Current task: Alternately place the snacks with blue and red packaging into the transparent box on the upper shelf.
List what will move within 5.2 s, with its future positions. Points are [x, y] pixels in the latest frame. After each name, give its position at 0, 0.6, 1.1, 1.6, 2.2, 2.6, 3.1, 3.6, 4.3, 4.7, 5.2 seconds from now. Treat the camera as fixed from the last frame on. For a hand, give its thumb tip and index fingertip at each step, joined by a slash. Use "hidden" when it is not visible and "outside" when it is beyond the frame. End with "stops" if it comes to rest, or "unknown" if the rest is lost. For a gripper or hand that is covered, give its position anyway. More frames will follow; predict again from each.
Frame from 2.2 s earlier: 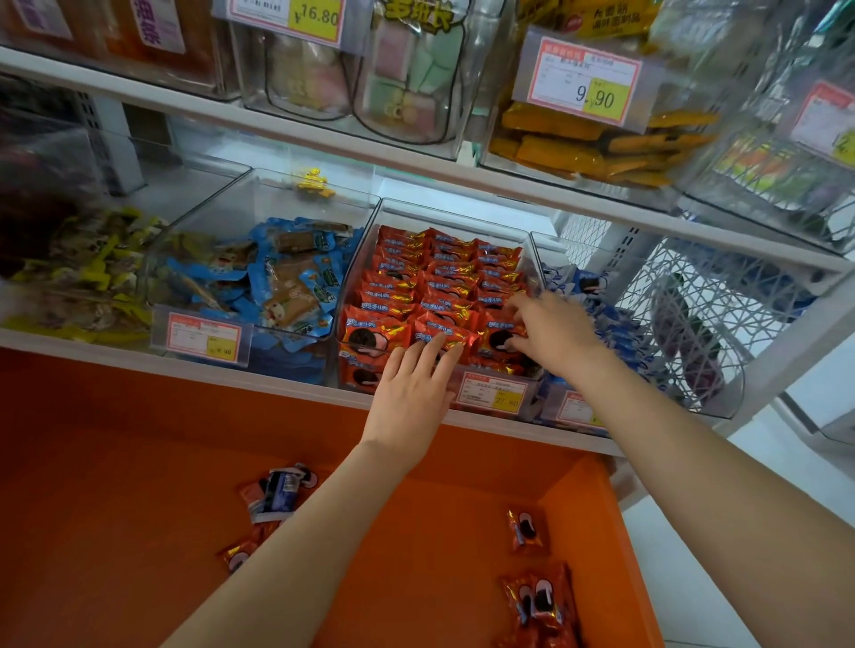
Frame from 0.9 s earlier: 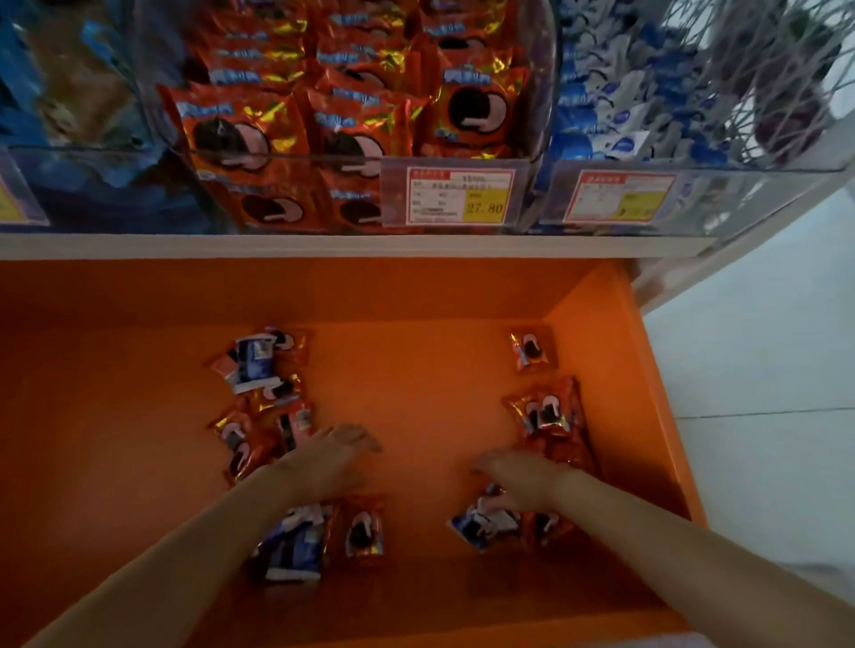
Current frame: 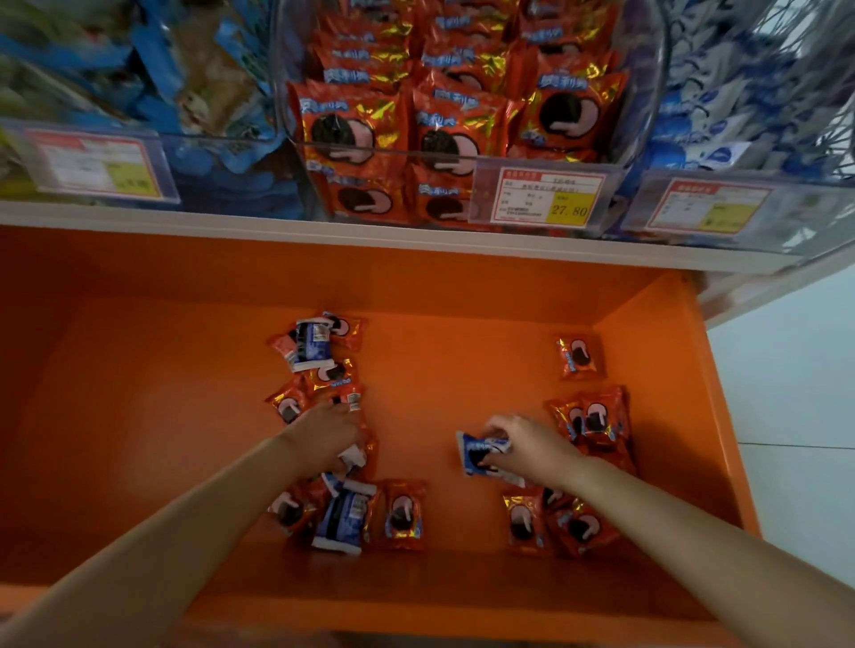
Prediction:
blue Oreo snack packet: [482, 454] [492, 430] [538, 421] [552, 175] [807, 96] outside [776, 30] outside [739, 1] outside outside
blue Oreo snack packet: [351, 456] [419, 423] [437, 434] [361, 357] [536, 218] outside outside outside outside outside outside
left hand: [348, 462]/[371, 431] [435, 403]/[401, 404] [440, 408]/[418, 382] [367, 346]/[341, 302] [549, 226]/[525, 154] [759, 31]/outside outside [726, 10]/outside outside outside outside/[713, 5]
right hand: [479, 450]/[477, 426] [488, 425]/[498, 387] [539, 411]/[550, 381] [563, 179]/[587, 127] [802, 113]/[853, 37] outside [803, 32]/[795, 6] [746, 4]/outside [748, 7]/outside outside outside

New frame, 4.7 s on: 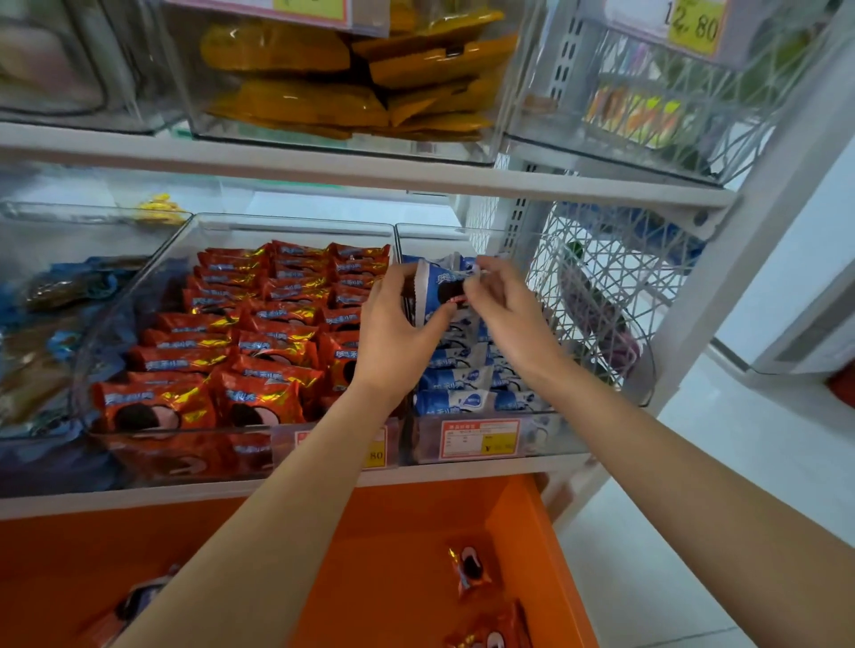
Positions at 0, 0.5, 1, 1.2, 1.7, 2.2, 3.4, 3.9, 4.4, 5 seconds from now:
blue Oreo snack packet: [445, 287] [499, 287] [488, 295] stops
left hand: [455, 298]/[427, 268] [431, 292]/[442, 303] [419, 298]/[424, 310] [417, 297]/[425, 306] [419, 296]/[429, 305] [449, 353]/[439, 352] outside outside outside outside
right hand: [467, 278]/[467, 258] [512, 291]/[528, 283] [490, 295]/[507, 288] [506, 295]/[521, 282] [502, 303]/[513, 297] [517, 359]/[506, 350] outside outside outside outside/[423, 630]

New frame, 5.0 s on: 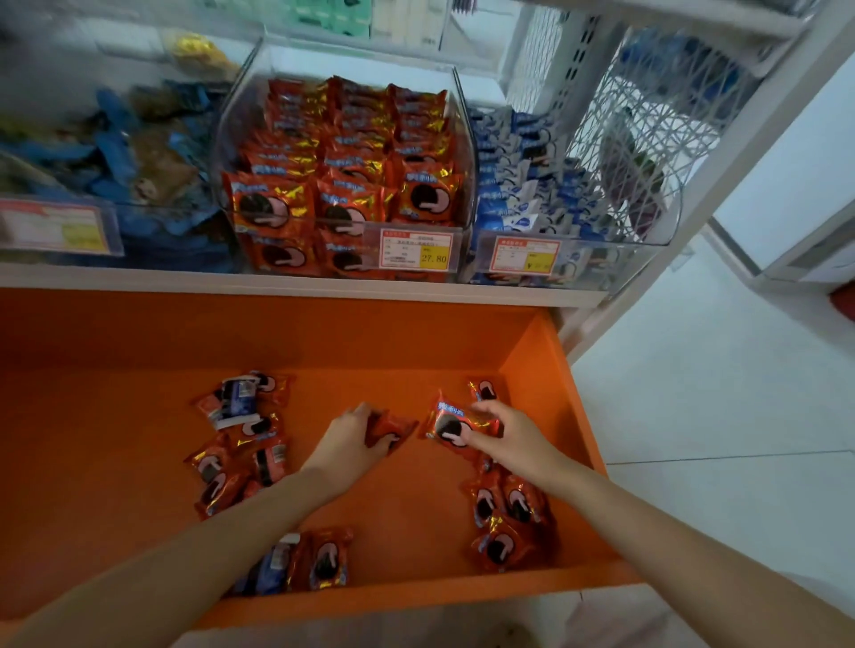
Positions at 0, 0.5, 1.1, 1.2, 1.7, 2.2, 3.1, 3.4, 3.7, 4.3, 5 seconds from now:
red Oreo snack packet: [458, 424] [467, 335] [428, 192] [419, 182] [423, 187] [421, 197] [384, 203] [384, 203] [384, 203] hidden hidden
red Oreo snack packet: [389, 429] [373, 332] [296, 243] [271, 223] [237, 223] [279, 231] [320, 316] [328, 280] [354, 286] [445, 193] [427, 209]
left hand: [391, 432]/[384, 419] [381, 343]/[375, 305] [313, 248]/[289, 217] [289, 230]/[259, 203] [255, 225]/[225, 200] [288, 232]/[262, 204] [324, 293]/[296, 244] [319, 304]/[302, 266] [342, 297]/[336, 250] [324, 259]/[312, 194] [325, 260]/[313, 193]
right hand: [456, 426]/[461, 401] [459, 341]/[459, 320] [439, 202]/[445, 169] [437, 185]/[437, 148] [450, 182]/[442, 150] [440, 183]/[429, 166] [311, 278]/[305, 256] [355, 271]/[353, 251] [339, 309]/[343, 262] [444, 194]/[448, 159] [418, 216]/[426, 196]

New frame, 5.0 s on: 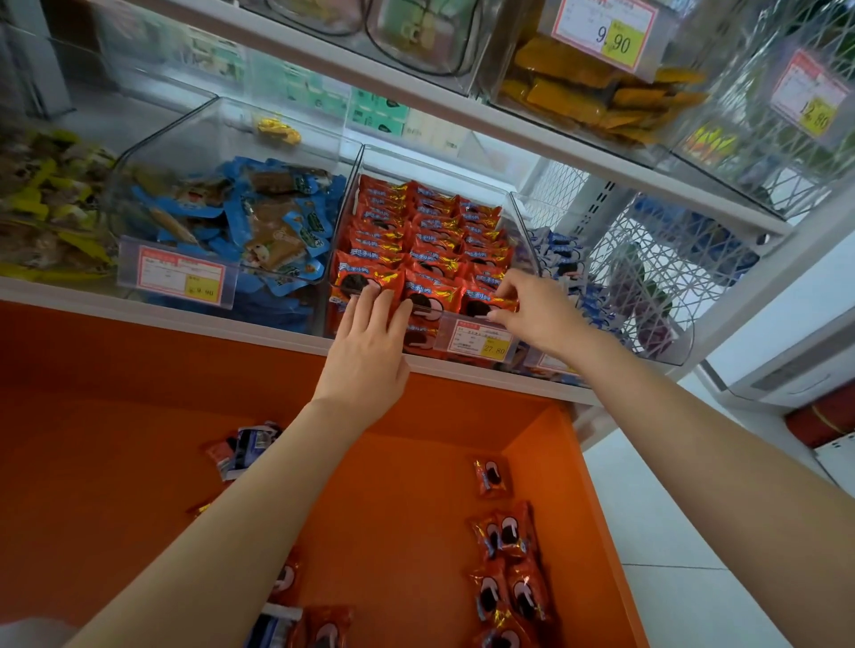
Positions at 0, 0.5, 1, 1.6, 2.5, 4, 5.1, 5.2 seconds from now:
red Oreo snack packet: [327, 629] [327, 629] [327, 629] [327, 629] [327, 629] [452, 534] [386, 359] [378, 343]
red Oreo snack packet: [504, 636] [504, 636] [504, 636] [504, 636] [507, 630] [557, 525] [462, 395] [452, 370]
left hand: [408, 339]/[409, 282] [405, 343]/[406, 296] [406, 343]/[408, 296] [395, 357]/[404, 302] [349, 627]/[366, 581] [446, 533]/[453, 489] [406, 366]/[386, 331] [398, 353]/[378, 320]
right hand: [485, 311]/[494, 296] [505, 304]/[501, 291] [523, 315]/[497, 284] [513, 409]/[507, 350] [491, 647]/[476, 618] [516, 510]/[528, 476] [450, 404]/[448, 370] [447, 383]/[446, 354]

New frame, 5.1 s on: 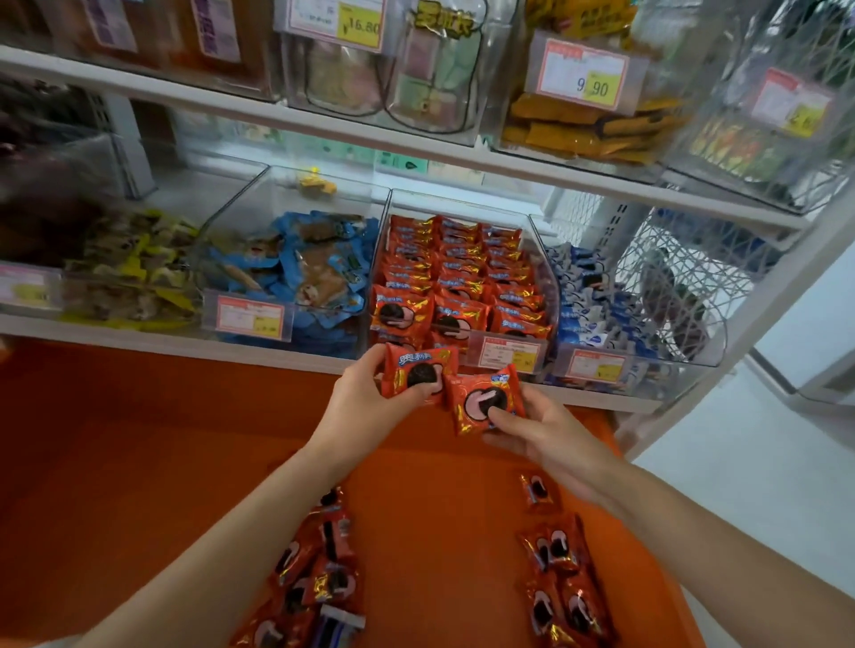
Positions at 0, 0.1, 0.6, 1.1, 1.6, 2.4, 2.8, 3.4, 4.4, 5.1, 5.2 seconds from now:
red Oreo snack packet: [419, 374] [412, 361] [391, 228] [377, 217] [367, 220] [378, 223] [384, 222] [423, 203] [413, 211] stops
red Oreo snack packet: [486, 401] [476, 379] [464, 255] [445, 208] [424, 200] [416, 201] stops
left hand: [438, 380]/[419, 351] [430, 369]/[412, 342] [403, 234]/[389, 218] [387, 224]/[372, 205] [380, 223]/[364, 203] [388, 228]/[374, 206] [394, 226]/[367, 190] [387, 236]/[390, 240] [386, 236]/[390, 242] [389, 244]/[391, 237] [384, 253]/[389, 242]
right hand: [481, 413]/[477, 382] [475, 392]/[475, 369] [460, 252]/[478, 239] [443, 210]/[454, 206] [425, 201]/[442, 186] [429, 221]/[429, 201] [408, 220]/[403, 203] [423, 201]/[432, 214] [419, 209]/[430, 203] [436, 250]/[427, 243] [440, 267]/[430, 261]

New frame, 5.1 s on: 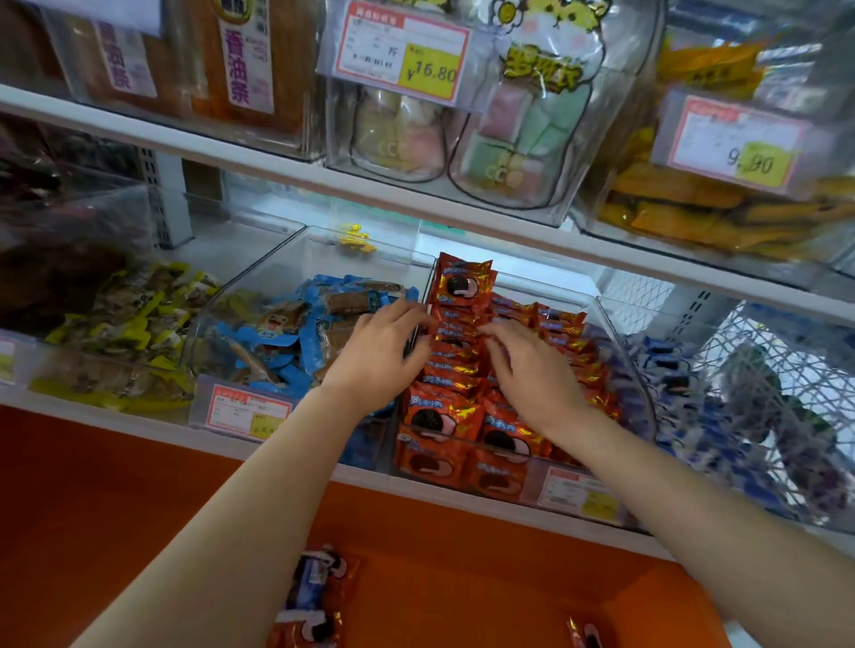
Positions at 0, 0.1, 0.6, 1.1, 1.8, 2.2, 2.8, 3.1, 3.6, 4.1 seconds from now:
red Oreo snack packet: hidden hidden outside outside outside outside [411, 605] [398, 625] [445, 529] [474, 324]
red Oreo snack packet: hidden hidden outside outside outside outside [350, 629] outside [306, 600] [260, 444]
left hand: [431, 330]/[434, 319] [425, 339]/[432, 324] [420, 543]/[442, 505] outside/[346, 611] outside outside/[298, 634] [370, 572]/[360, 578] [383, 617]/[356, 577] [381, 517]/[356, 483] [333, 424]/[296, 393]
right hand: [488, 338]/[477, 327] [494, 363]/[480, 352] [514, 538]/[493, 505] outside/[451, 633] outside outside/[369, 644] [407, 624]/[404, 583] [408, 637]/[395, 598] [438, 524]/[449, 492] [470, 330]/[489, 307]

